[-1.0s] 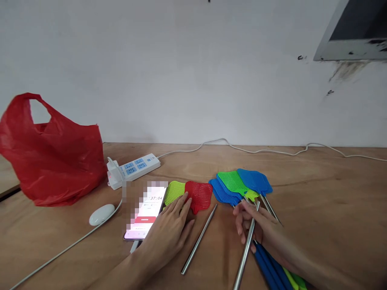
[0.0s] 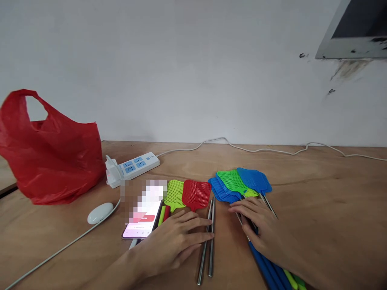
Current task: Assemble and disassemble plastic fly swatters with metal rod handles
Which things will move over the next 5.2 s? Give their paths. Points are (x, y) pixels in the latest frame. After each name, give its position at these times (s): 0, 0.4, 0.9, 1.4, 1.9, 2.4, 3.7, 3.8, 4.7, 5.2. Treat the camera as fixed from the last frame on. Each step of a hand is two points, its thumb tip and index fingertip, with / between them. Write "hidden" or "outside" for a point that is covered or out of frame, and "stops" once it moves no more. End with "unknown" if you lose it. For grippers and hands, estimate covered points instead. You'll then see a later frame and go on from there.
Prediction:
green fly swatter head: (230, 180) (230, 180) (231, 180) (229, 170) (274, 174) (258, 185) (272, 193) (272, 193) (289, 211) (283, 214)
metal rod of green swatter: hidden hidden (251, 208) (250, 206) (244, 198) (223, 207) (222, 219) (222, 221) (220, 241) (218, 242)
green handle grip: (298, 280) (298, 280) (291, 266) (277, 252) (220, 223) (199, 225) hidden hidden hidden hidden
left hand: (199, 244)/(218, 240) (207, 250)/(219, 244) (205, 249)/(216, 238) (203, 238)/(211, 236) (203, 225)/(205, 232) (204, 225)/(202, 236) (208, 226)/(203, 231) (206, 226)/(200, 233) (197, 249)/(191, 264) (212, 249)/(209, 256)
right hand: (244, 219)/(229, 213) (244, 213)/(233, 210) (247, 204)/(242, 203) (246, 201)/(242, 191) (253, 187)/(247, 190) (261, 187)/(253, 183) (238, 212)/(240, 219) (239, 212)/(241, 219) (246, 236)/(248, 249) (236, 238)/(236, 246)

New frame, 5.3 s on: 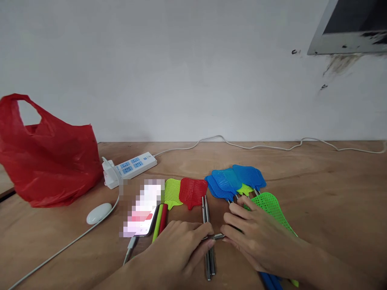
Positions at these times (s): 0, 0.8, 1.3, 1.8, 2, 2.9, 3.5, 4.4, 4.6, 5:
green fly swatter head: (270, 208) (269, 205) (279, 215) (288, 214) (291, 211) (283, 203) (270, 209) (250, 212) (253, 211) (247, 194)
metal rod of green swatter: (218, 236) (215, 232) (217, 235) (218, 239) (218, 236) (216, 228) (216, 233) (207, 229) (209, 228) (213, 219)
green handle grip: hidden (134, 253) (137, 247) (128, 256) (126, 256) (182, 234) (187, 237) (182, 239) (183, 237) (191, 235)
left hand: (212, 240)/(210, 248) (203, 237)/(200, 247) (201, 240)/(197, 251) (200, 245)/(194, 257) (199, 242)/(192, 256) (187, 236)/(180, 244) (194, 241)/(184, 251) (189, 241)/(184, 251) (188, 238)/(184, 250) (193, 235)/(194, 239)
right hand: (231, 234)/(230, 242) (227, 231)/(230, 233) (226, 233)/(230, 242) (237, 232)/(240, 246) (241, 227)/(243, 241) (242, 226)/(235, 220) unknown

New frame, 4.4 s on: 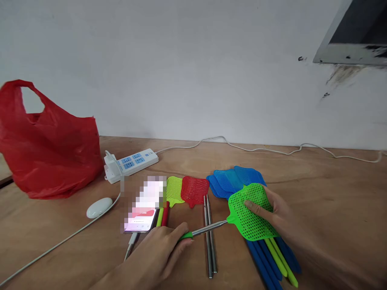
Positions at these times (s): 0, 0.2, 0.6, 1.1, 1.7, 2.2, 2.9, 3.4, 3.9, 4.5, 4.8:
green fly swatter head: (253, 212) (257, 212) (250, 194) (261, 193) (285, 172) (235, 172) (210, 179) (199, 184) (205, 194) (184, 183) (182, 187)
metal rod of green swatter: (209, 227) (211, 226) (215, 217) (217, 223) (242, 223) (254, 233) (250, 239) (246, 238) (261, 225) (243, 209) (241, 201)
green handle grip: (184, 236) (185, 234) (194, 231) (199, 229) (206, 251) (172, 191) (171, 199) stops
left hand: (191, 238)/(185, 248) (190, 235)/(185, 247) (196, 233)/(196, 237) (197, 235)/(199, 247) (205, 268)/outside (171, 213)/(169, 213) (171, 212)/(170, 202) (196, 192)/(185, 182) (194, 188)/(193, 185) (181, 184)/(178, 174) (173, 191)/(174, 180)
right hand: (244, 198)/(243, 197) (256, 189)/(245, 194) (243, 220)/(235, 214) (232, 199)/(241, 215) (252, 187)/(269, 201) (241, 190)/(234, 202) (223, 200)/(220, 217) (220, 206)/(224, 238) (230, 192)/(228, 200) (223, 174)/(217, 181) (239, 169)/(229, 180)

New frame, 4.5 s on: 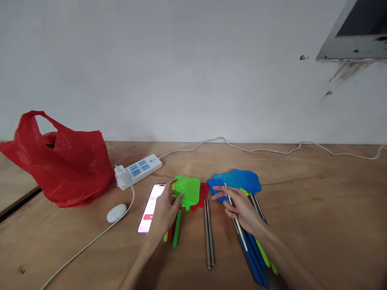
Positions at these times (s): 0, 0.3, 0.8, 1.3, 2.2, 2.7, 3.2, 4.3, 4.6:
metal rod of green swatter: (236, 218) (235, 210) (236, 214) (225, 220) (211, 231) stops
left hand: (184, 193)/(181, 182) (177, 197)/(178, 187) (186, 220)/(186, 226) (200, 216)/(195, 221) (196, 213)/(203, 207) (202, 222)/(204, 223) (203, 224)/(204, 224) (196, 209)/(201, 212) (197, 209)/(201, 214)
right hand: (220, 186)/(216, 189) (234, 180)/(226, 187) (234, 183)/(228, 196) (220, 196)/(218, 192) (222, 200)/(219, 202) (228, 210)/(235, 216) (227, 207)/(232, 210) (230, 205)/(235, 212) (226, 206)/(230, 211)

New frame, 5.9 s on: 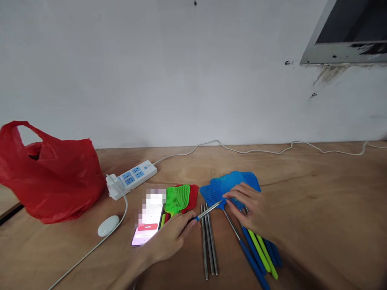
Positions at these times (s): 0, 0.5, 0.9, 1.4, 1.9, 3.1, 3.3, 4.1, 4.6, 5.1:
blue fly swatter head: (238, 186) (246, 201) (258, 196) (259, 198) (256, 204) (268, 228) (265, 226) (255, 191) (225, 186) (243, 180)
metal rod of blue swatter: (209, 210) (208, 221) (210, 218) (211, 221) (212, 225) (218, 241) (220, 248) (246, 266) (235, 254) (242, 240)
blue handle grip: (193, 221) hidden hidden hidden (190, 234) (201, 246) (204, 257) (168, 223) (169, 220) (168, 231)
left hand: (197, 221)/(198, 229) (200, 224)/(195, 231) (186, 225)/(181, 233) (187, 230)/(183, 237) (193, 236)/(187, 240) (199, 250)/(194, 251) (201, 262)/(196, 268) (168, 222)/(164, 217) (177, 231)/(179, 233) (186, 235)/(192, 250)
right hand: (227, 201)/(222, 200) (217, 222)/(219, 221) (233, 211)/(234, 214) (235, 214)/(236, 219) (230, 219)/(229, 221) (221, 239)/(223, 239) (217, 252)/(225, 247) (241, 242)/(239, 244) (232, 222)/(221, 220) (240, 219)/(233, 220)

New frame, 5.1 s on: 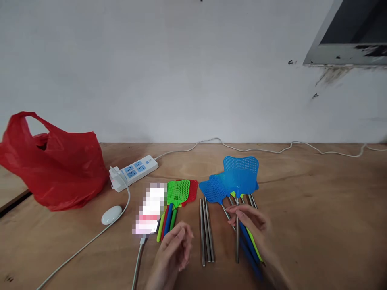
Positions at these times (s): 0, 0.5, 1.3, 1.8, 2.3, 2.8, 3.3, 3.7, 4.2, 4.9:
blue fly swatter head: (241, 175) (202, 193) (188, 203) (183, 196) (192, 198) (187, 193) (184, 191) stops
metal rod of blue swatter: (238, 230) (224, 244) (218, 247) (216, 237) (238, 241) (235, 238) (239, 226) (216, 224) (207, 225) (208, 225)
left hand: (185, 224)/(190, 239) (192, 232)/(194, 241) (197, 215)/(191, 233) (185, 202)/(185, 216) (194, 205)/(187, 222) (184, 195)/(178, 190) (179, 193)/(172, 188) (197, 215)/(199, 214) (201, 226)/(205, 213) (190, 241)/(212, 219)
right hand: (236, 211)/(229, 212) (216, 226)/(216, 227) (207, 230)/(203, 245) (203, 221)/(202, 239) (219, 213)/(212, 211) (219, 205)/(211, 199) (233, 201)/(224, 194) (222, 212)/(221, 192) (229, 215)/(224, 209) (232, 212)/(227, 208)

